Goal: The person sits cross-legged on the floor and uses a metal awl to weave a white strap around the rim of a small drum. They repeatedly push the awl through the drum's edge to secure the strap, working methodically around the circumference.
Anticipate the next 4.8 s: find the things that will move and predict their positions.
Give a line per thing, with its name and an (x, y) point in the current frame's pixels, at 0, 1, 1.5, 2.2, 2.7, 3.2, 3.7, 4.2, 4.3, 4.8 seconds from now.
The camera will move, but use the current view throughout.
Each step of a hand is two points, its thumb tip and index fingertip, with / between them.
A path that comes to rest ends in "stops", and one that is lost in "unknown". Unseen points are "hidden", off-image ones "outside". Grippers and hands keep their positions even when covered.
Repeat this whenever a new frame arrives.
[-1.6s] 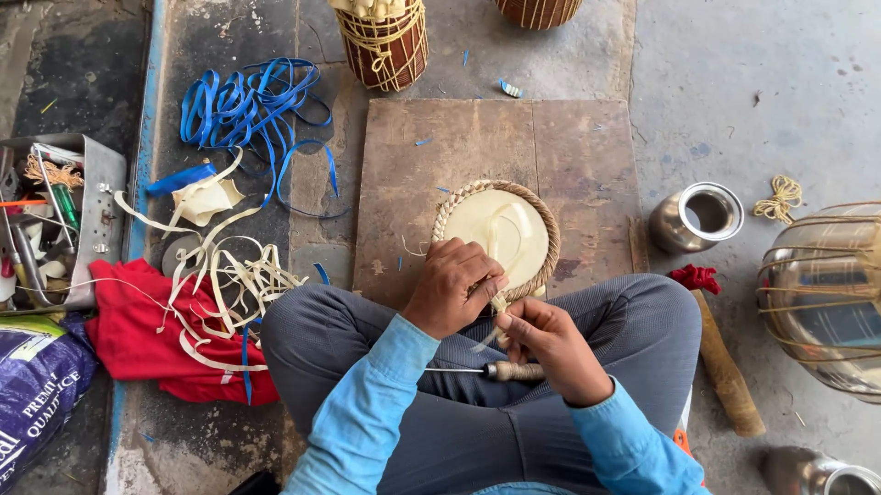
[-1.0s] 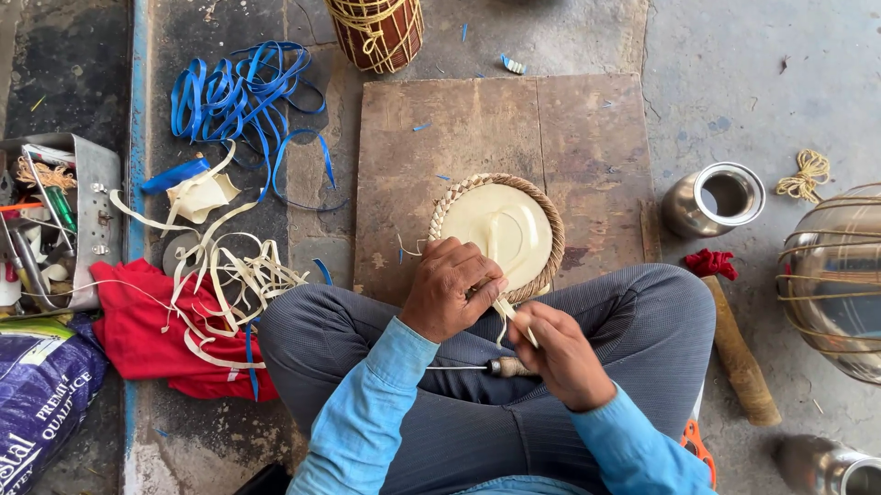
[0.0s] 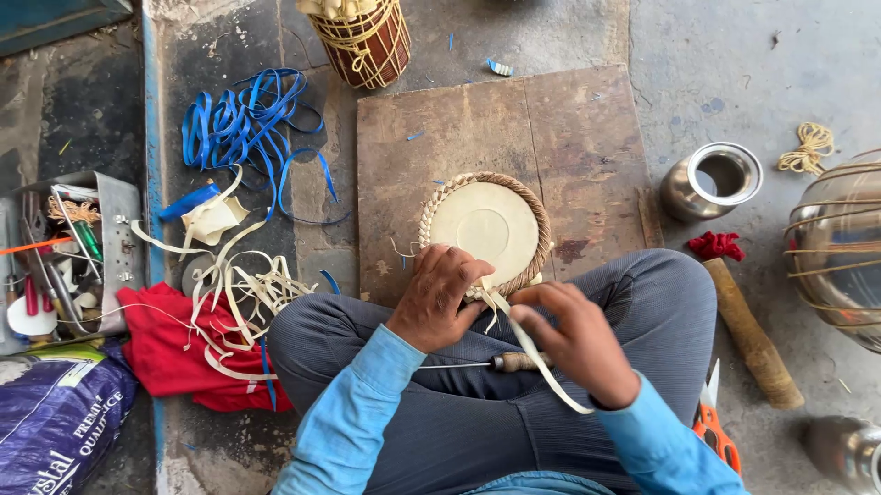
small maroon drum with braided rim: (486, 235) (490, 229) (486, 225) (465, 242) (470, 241) (474, 216) stops
metal awl with wooden handle: (494, 363) (494, 363) (494, 363) (494, 363) (494, 363) (615, 328) (583, 259) (592, 260) (593, 260) (592, 237)
white lacing strap: (541, 360) (525, 361) (522, 350) (524, 360) (442, 132) (464, 108) (448, 95) (466, 93) (465, 90) (457, 101)
left hand: (488, 304)/(493, 268) (475, 290)/(487, 269) (475, 288)/(486, 265) (480, 264)/(470, 261) (476, 190)/(453, 203) (491, 172)/(465, 157) (486, 165)/(472, 149) (496, 170)/(479, 150) (498, 171)/(481, 150) (487, 166)/(464, 155)
right hand: (513, 310)/(517, 298) (500, 306)/(513, 329) (502, 293)/(499, 320) (485, 266)/(477, 286) (586, 334)/(567, 330) (608, 340)/(583, 301) (592, 299)/(595, 242) (598, 312)/(598, 250) (602, 309)/(597, 245) (609, 279)/(603, 228)

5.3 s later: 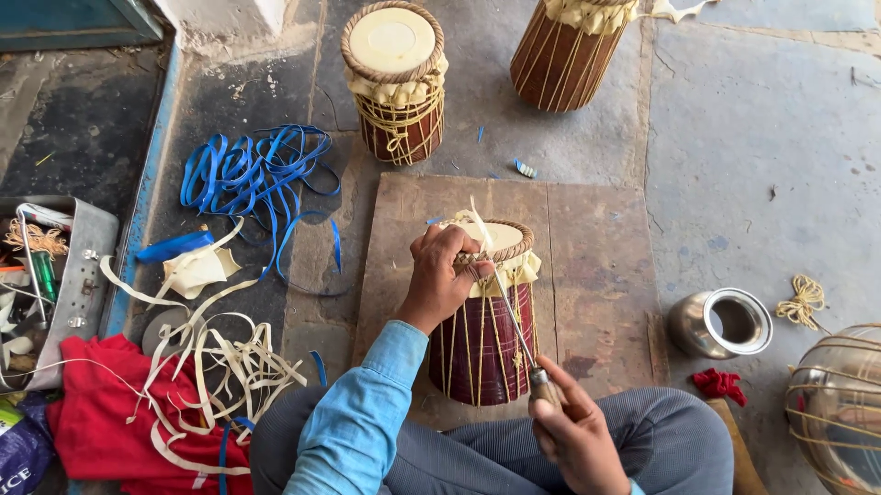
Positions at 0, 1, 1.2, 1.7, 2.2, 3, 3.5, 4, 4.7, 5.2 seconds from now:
small maroon drum with braided rim: (483, 311) (510, 356) (510, 346) (510, 338) (508, 345) (503, 331) (521, 338) (537, 363) (507, 347) (501, 330)
metal awl with wooden handle: (533, 366) (546, 445) (546, 445) (546, 445) (546, 445) (529, 426) (576, 451) outside outside outside
white lacing strap: (479, 224) (522, 302) (526, 299) (530, 292) (530, 300) (525, 287) (550, 262) (621, 323) (530, 299) (525, 292)
left hand: (496, 267)/(474, 255) (529, 367)/(538, 377) (529, 362)/(537, 371) (535, 365)/(526, 349) (528, 354)/(514, 353) (524, 349)/(520, 339) (554, 337)/(561, 323) (572, 358)/(586, 350) (519, 377)/(524, 358) (514, 369)/(519, 361)
right hand: (537, 404)/(535, 359) (545, 382)/(535, 378) (552, 375)/(541, 363) (556, 360)/(543, 339) (561, 385)/(565, 358) (514, 448)/(517, 399) (562, 485)/(562, 450) outside (542, 401)/(546, 381) (545, 388)/(547, 394)

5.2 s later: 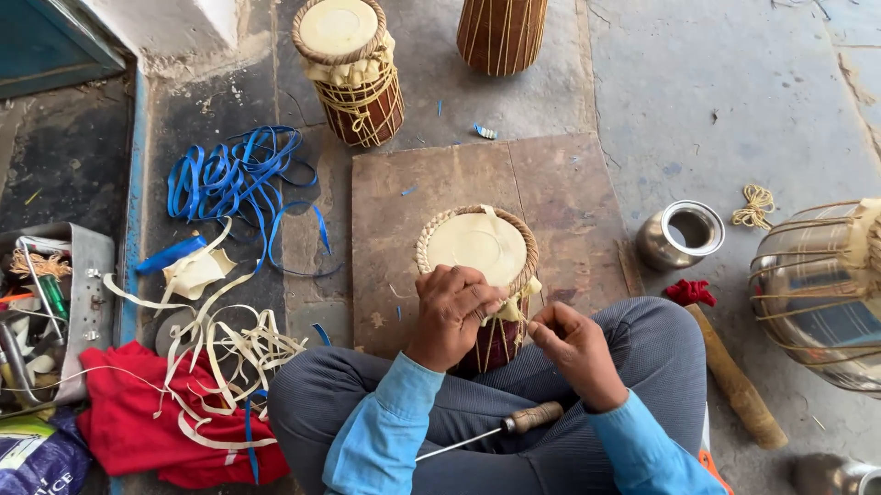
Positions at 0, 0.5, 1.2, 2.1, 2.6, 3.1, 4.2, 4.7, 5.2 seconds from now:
small maroon drum with braided rim: (479, 268) (481, 264) (484, 282) (464, 277) (476, 274) (478, 273) (472, 269) (473, 278) (473, 290)
metal awl with wooden handle: (504, 426) (504, 426) (504, 426) (540, 418) (604, 387) (610, 399) (585, 389) (553, 404) (526, 445)
white lacing strap: (494, 231) (494, 230) (496, 249) (478, 235) (475, 243) (477, 242) (463, 237) (467, 251) (474, 276)
left hand: (496, 300)/(499, 291) (501, 303)/(494, 290) (484, 306)/(494, 283) (485, 278)/(471, 275) (494, 297)/(485, 291) (519, 322)/(485, 292) (515, 314)/(470, 296) (515, 322)/(475, 306) (500, 328)/(490, 310)
right hand: (532, 319)/(535, 326) (503, 321)/(513, 320) (500, 317)/(513, 320) (553, 436)/(537, 406) (629, 430)/(621, 381) (620, 452)/(617, 398) (603, 431)/(600, 385) (587, 421)/(556, 389) (575, 420)/(559, 403)

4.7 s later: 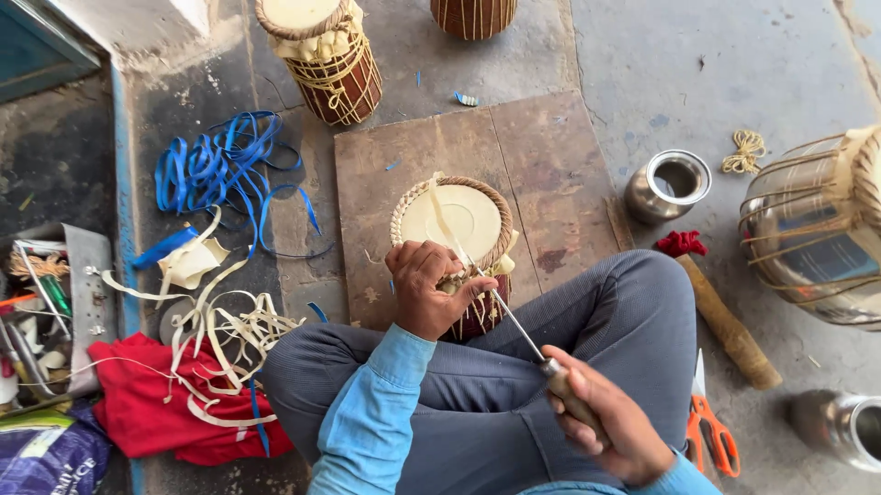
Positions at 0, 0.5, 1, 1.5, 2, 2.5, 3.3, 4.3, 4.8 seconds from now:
small maroon drum with braided rim: (456, 245) (455, 256) (462, 266) (462, 266) (462, 266) (462, 266) (456, 265) stops
metal awl with wooden handle: (545, 363) (520, 404) (520, 404) (520, 404) (520, 404) (520, 404) (516, 384) (517, 381) (517, 374)
white lacing strap: (443, 217) (450, 240) (660, 360) (534, 328) (554, 275) (478, 308) (412, 247) (401, 245) (436, 255)
left hand: (496, 284)/(456, 271) (479, 291)/(468, 273) (554, 351)/(562, 336) (475, 288)/(479, 286) (499, 330)/(485, 336) (535, 357)/(527, 355) (463, 295)/(455, 296) (465, 292)/(455, 298) (492, 308)/(472, 305)
right hand: (575, 376)/(545, 348) (563, 376)/(546, 360) (625, 441)/(605, 421) (578, 362)/(558, 366) (568, 360)/(556, 346) (539, 362)/(537, 318) (512, 383)/(495, 393) stops

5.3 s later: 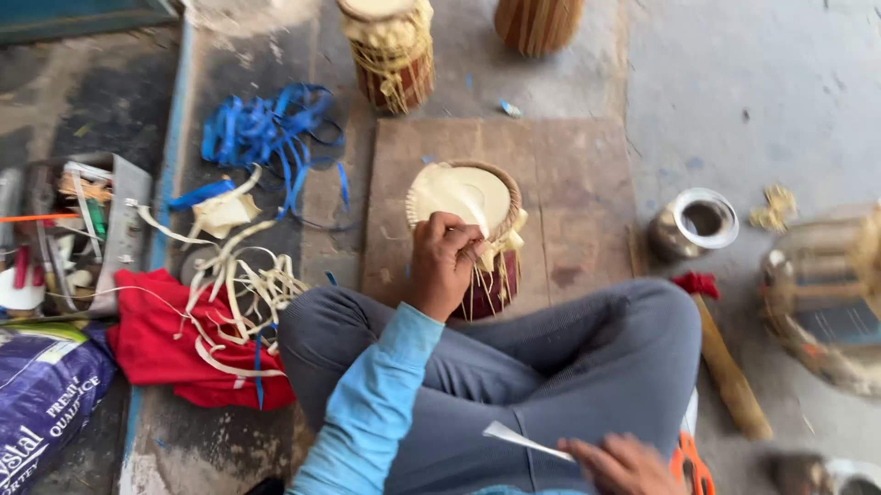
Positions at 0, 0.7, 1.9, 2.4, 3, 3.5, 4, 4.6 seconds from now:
small maroon drum with braided rim: (468, 231) (483, 255) (485, 256) (481, 257) (484, 252) (483, 249) (486, 245) (487, 254)
metal awl with wooden handle: (573, 458) (496, 374) (496, 374) (496, 374) (496, 374) (496, 374) (496, 374) (503, 378)
white lacing strap: (457, 197) (488, 251) (527, 325) (507, 310) (504, 312) (519, 304) (520, 332) (520, 332)
left hand: (482, 247)/(481, 238) (498, 320)/(505, 286) (513, 296)/(496, 258) (504, 314)/(504, 296) (506, 311)/(502, 296) (504, 305)/(501, 279) (490, 312)/(502, 267) (486, 311)/(500, 279)
right hand: (595, 450)/(562, 420) (531, 316)/(536, 310) (541, 338)/(543, 336) (508, 318)/(518, 312) (507, 322)/(518, 310) (519, 315)/(526, 309) (521, 323)/(531, 313) (523, 375)/(521, 359)

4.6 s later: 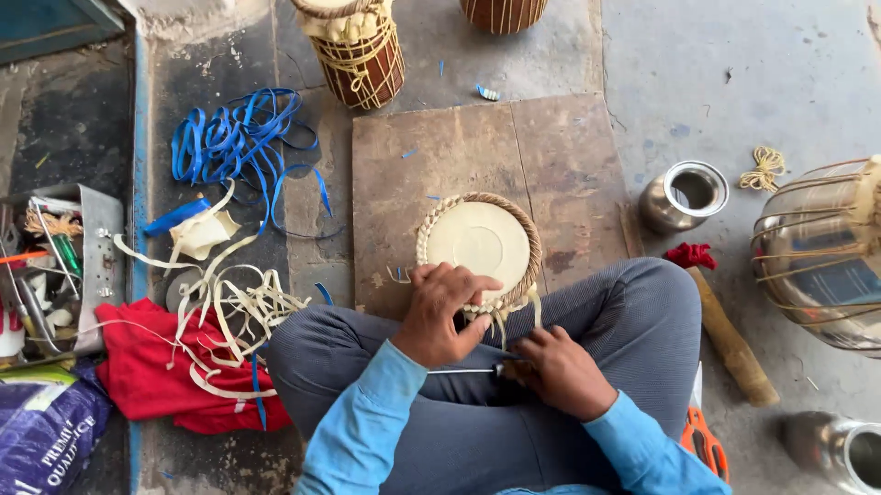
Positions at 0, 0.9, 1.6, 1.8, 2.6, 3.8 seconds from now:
small maroon drum with braided rim: (478, 253) (486, 249) (472, 251) (474, 246) (457, 227) (468, 241)
metal awl with wooden handle: (498, 370) (772, 253) hidden hidden (507, 189) (512, 241)
left hand: (481, 314)/(494, 282) (502, 312)/(497, 293) (486, 274)/(476, 261) (478, 264)/(471, 251) (459, 258)/(464, 237) (452, 255)/(455, 244)
right hand: (519, 369)/(516, 353) (790, 282)/(824, 267) unknown

